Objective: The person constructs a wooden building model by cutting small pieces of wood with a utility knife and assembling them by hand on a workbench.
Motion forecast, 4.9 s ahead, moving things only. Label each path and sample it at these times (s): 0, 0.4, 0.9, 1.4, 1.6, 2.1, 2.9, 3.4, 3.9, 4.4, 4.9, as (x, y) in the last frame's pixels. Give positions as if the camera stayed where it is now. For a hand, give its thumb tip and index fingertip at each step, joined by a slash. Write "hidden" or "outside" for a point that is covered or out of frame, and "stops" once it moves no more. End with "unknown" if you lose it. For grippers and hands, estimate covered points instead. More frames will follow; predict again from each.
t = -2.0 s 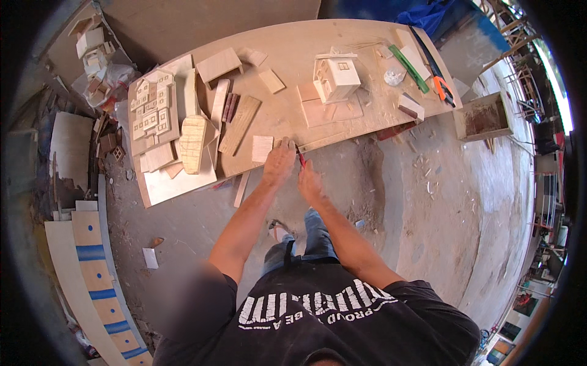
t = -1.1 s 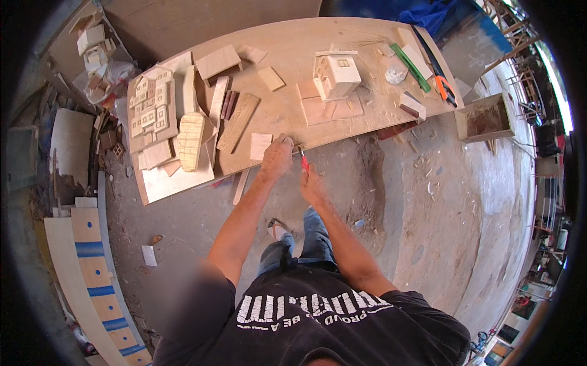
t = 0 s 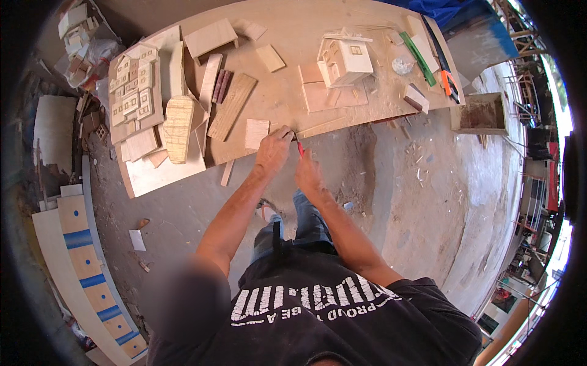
red utility knife: (301, 149) (311, 137) (303, 131) (315, 130) (326, 137) (329, 154) (392, 73) (403, 81) (405, 139) (325, 158) (299, 148)
long thin wooden stick: (319, 127) (314, 129) (316, 134) (333, 134) (326, 146) (321, 168) (388, 57) hidden hidden hidden hidden
tiny wooden strip: hidden (286, 130) (286, 135) (297, 138) (304, 147) (294, 159) hidden hidden hidden (278, 148) (274, 146)
left hand: (286, 142)/(290, 135) (284, 140)/(286, 132) (286, 138)/(287, 133) (298, 139)/(295, 136) (306, 150)/(307, 151) (289, 152)/(292, 150) (286, 127)/(284, 124) (268, 128)/(266, 123) (269, 129)/(270, 128) (275, 146)/(273, 143) (270, 146)/(262, 149)
right hand: (298, 160)/(305, 154) (304, 145)/(308, 142) (302, 135)/(307, 131) (316, 138)/(318, 133) (327, 149)/(327, 145) (319, 165)/(320, 162) (383, 78)/(385, 80) (390, 82)/(390, 82) (388, 139)/(387, 137) (317, 169)/(319, 165) (302, 153)/(301, 156)

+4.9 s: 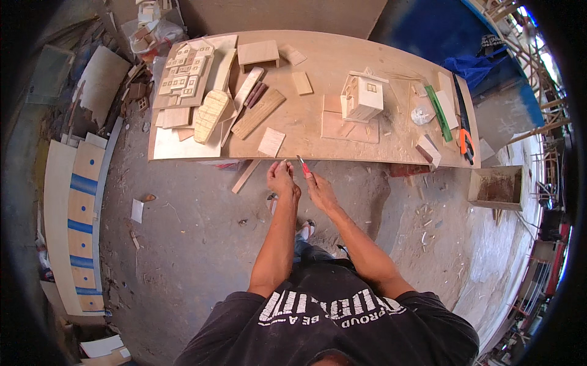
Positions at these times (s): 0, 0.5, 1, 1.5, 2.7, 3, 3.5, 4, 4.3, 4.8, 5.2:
red utility knife: (306, 170) (305, 163) (301, 164) (299, 164) (332, 173) (349, 175) (397, 135) (391, 123) (396, 121) (402, 129) (402, 129)
tiny wooden strip: (286, 163) (292, 158) (288, 158) (288, 157) (298, 170) (311, 172) (323, 163) (335, 137) (342, 121) (354, 94) (356, 95)
left hand: (282, 161)/(275, 163) (288, 156)/(287, 156) (285, 156)/(285, 157) (283, 155)/(283, 158) (296, 167)/(296, 170) (314, 172)/(314, 174) (325, 163)/(326, 162) (329, 166)/(328, 166) (316, 134)/(314, 134) (345, 102)/(355, 93) (343, 106)/(357, 94)
right hand: (307, 174)/(307, 178) (309, 169)/(308, 170) (305, 168)/(304, 171) (302, 169)/(303, 172) (322, 178)/(327, 179) (343, 180)/(343, 183) (396, 140)/(398, 138) (394, 132)/(396, 122) (396, 123)/(397, 117) (368, 102)/(381, 95) (364, 103)/(380, 98)

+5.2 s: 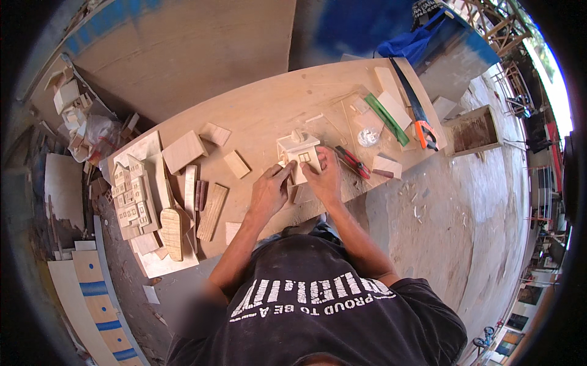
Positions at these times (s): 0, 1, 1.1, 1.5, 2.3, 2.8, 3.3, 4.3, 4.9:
left hand: (284, 180)/(292, 163) (279, 189)/(297, 164) (279, 190)/(297, 164) (281, 192)/(296, 164) (254, 191)/(254, 182) (245, 200)/(246, 198) (231, 209)/(231, 205) (266, 218)/(265, 215) (266, 215)/(258, 211)
right hand: (304, 165)/(318, 150) (307, 165)/(302, 151) (307, 165)/(302, 152) (307, 166)/(301, 153) (323, 164)/(324, 148) (302, 177)/(330, 147) (334, 177)/(348, 163) (337, 202)/(339, 193) (331, 192)/(331, 183)

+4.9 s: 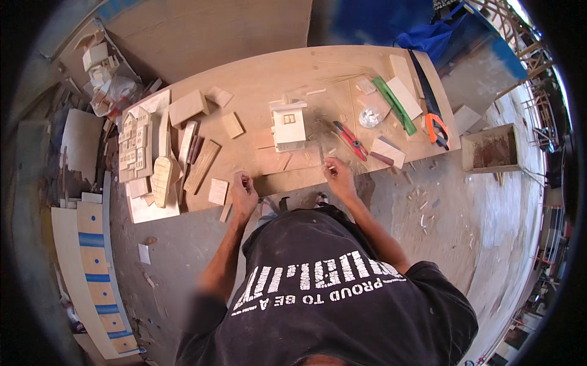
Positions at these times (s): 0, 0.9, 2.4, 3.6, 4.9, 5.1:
left hand: (254, 180)/(247, 174) (313, 177)/(312, 171) (314, 177)/(315, 172) (257, 166)/(255, 163) (237, 169)/(239, 169) (235, 168)/(236, 166)
right hand: (324, 169)/(326, 160) (320, 178)/(318, 176) (322, 182)/(317, 174) (323, 157)/(322, 152) (282, 130)/(317, 120) (287, 132)/(317, 124)

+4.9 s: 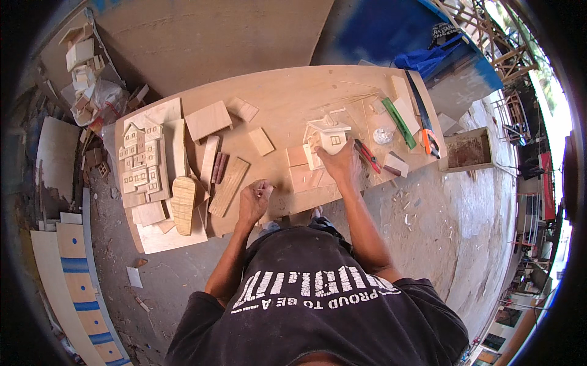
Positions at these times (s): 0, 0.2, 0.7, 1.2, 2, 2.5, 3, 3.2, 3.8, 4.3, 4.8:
small wooden house model: (327, 142) (327, 142) (329, 139) (329, 139) (296, 149) (318, 137) (337, 141) (337, 143) (340, 143) (340, 144) (317, 121)
left hand: (270, 187)/(269, 187) (268, 187)/(265, 184) (269, 182)/(266, 177) (291, 156)/(298, 150) (293, 168)/(281, 157) (317, 159)/(290, 135) (325, 160)/(316, 130) (324, 161)/(318, 132) (326, 164)/(322, 131) (325, 162)/(322, 132) (337, 138)/(311, 127)
right hand: (319, 148)/(347, 139) (321, 150)/(346, 142) (324, 145)/(342, 140) (349, 142)/(344, 134) (351, 145)/(338, 141) (360, 146)/(352, 138) (350, 145)/(341, 142) (349, 146)/(342, 146) (349, 148)/(342, 149) (351, 143)/(343, 144) (320, 92)/(315, 104)

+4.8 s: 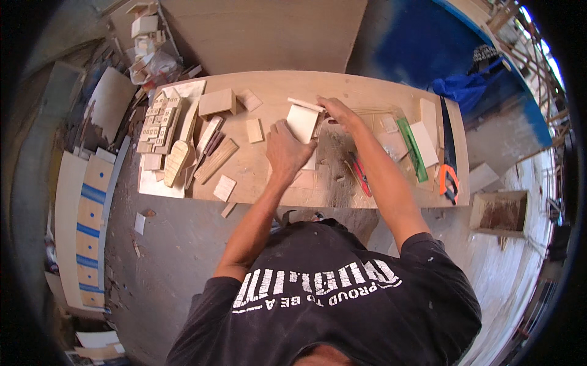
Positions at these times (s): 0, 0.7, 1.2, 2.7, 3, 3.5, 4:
small wooden house model: (303, 122) (296, 136) (296, 139) (304, 141) stops
left hand: (312, 140)/(287, 124) (312, 154)/(286, 144) (312, 155)/(284, 143) (312, 160)/(293, 145) (311, 159)/(292, 147) (308, 160)/(292, 155) (283, 181)/(277, 170)
right hand: (318, 96)/(314, 108) (297, 106)/(299, 120) (297, 110)/(301, 125) (305, 137)/(301, 120) (304, 137)/(300, 118) (311, 143)/(337, 129) (297, 152)/(324, 144)

